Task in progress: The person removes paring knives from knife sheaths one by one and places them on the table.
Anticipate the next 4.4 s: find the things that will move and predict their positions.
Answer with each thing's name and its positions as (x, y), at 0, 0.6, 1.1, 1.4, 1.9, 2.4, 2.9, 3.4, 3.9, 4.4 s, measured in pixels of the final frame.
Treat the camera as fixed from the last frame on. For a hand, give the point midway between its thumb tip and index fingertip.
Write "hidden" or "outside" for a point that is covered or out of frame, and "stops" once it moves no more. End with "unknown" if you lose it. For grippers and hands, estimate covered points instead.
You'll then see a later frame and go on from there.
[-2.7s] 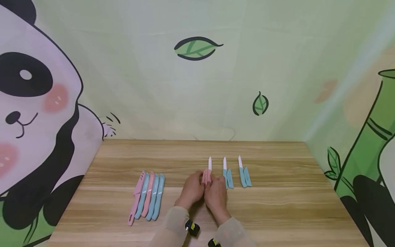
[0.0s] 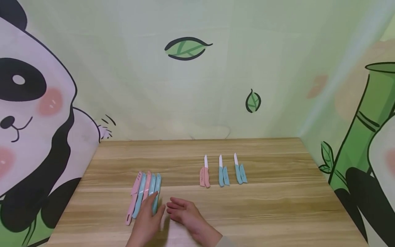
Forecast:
blue paring knife: (157, 197) (157, 199) (159, 199) (160, 199) (161, 200) (163, 200) (173, 199) (187, 200) (197, 200) (202, 201)
blue knife sheath: (158, 183) (158, 184) (159, 184) (160, 184) (159, 184) (161, 184) (171, 182) (184, 182) (195, 181) (201, 183)
left hand: (161, 192) (163, 193) (164, 193) (161, 194) (160, 196) (162, 195) (171, 196) (185, 198) (196, 198) (200, 199)
right hand: (171, 199) (168, 201) (165, 203) (166, 203) (167, 204) (169, 201) (175, 198) (186, 197) (196, 198) (200, 199)

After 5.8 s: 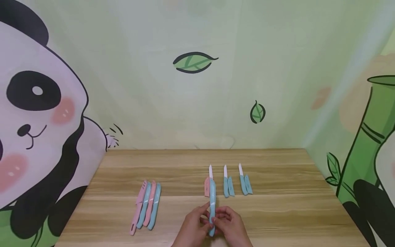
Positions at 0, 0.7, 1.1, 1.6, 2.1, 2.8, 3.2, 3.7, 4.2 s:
left hand: (209, 207) (209, 206) (209, 206) (208, 206) (207, 203) (206, 182) stops

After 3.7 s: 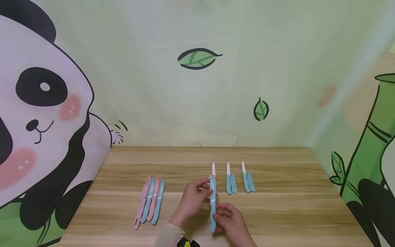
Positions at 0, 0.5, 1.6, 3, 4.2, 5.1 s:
blue paring knife: (213, 207) (212, 207) (213, 208) (212, 215) (210, 219) (205, 195)
blue knife sheath: (212, 187) (212, 187) (212, 187) (211, 185) (203, 179) (190, 183)
left hand: (209, 180) (209, 181) (209, 181) (207, 178) (200, 172) (187, 176)
right hand: (210, 205) (209, 205) (210, 208) (209, 215) (207, 218) (202, 193)

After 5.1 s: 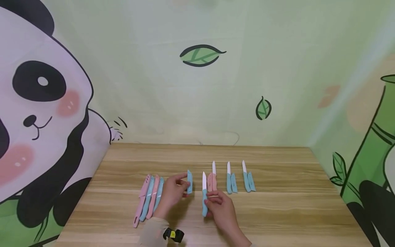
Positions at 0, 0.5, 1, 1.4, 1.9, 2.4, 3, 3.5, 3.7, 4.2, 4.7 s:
blue paring knife: (205, 194) (201, 182) (197, 176) (196, 174) stops
left hand: (187, 174) (187, 176) (187, 178) (188, 177) (189, 178) (189, 176) (188, 174) (185, 180) (183, 186) (170, 194) (165, 196)
right hand: (203, 192) (198, 185) (195, 179) (194, 176) (194, 176) (194, 177) (194, 177) (193, 182) (192, 188) (177, 197) (168, 201)

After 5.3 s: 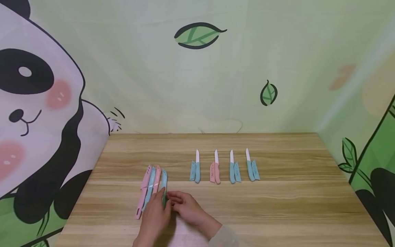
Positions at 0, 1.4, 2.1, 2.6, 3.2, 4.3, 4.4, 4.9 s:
blue paring knife: (164, 192) (170, 192) (183, 194) (199, 192) (217, 196) (221, 200) stops
blue knife sheath: (165, 178) (166, 176) (180, 176) (198, 173) (217, 177) (219, 181) stops
left hand: (168, 188) (169, 185) (182, 185) (196, 187) (213, 186) (215, 175) stops
right hand: (168, 194) (175, 190) (183, 188) (196, 188) (213, 189) (217, 194) stops

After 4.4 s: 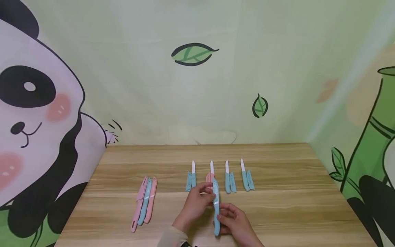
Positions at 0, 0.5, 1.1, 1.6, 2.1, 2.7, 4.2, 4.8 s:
right hand: (213, 204) (213, 204) (213, 204) (213, 205) (212, 206) (211, 206) (211, 210) (210, 212)

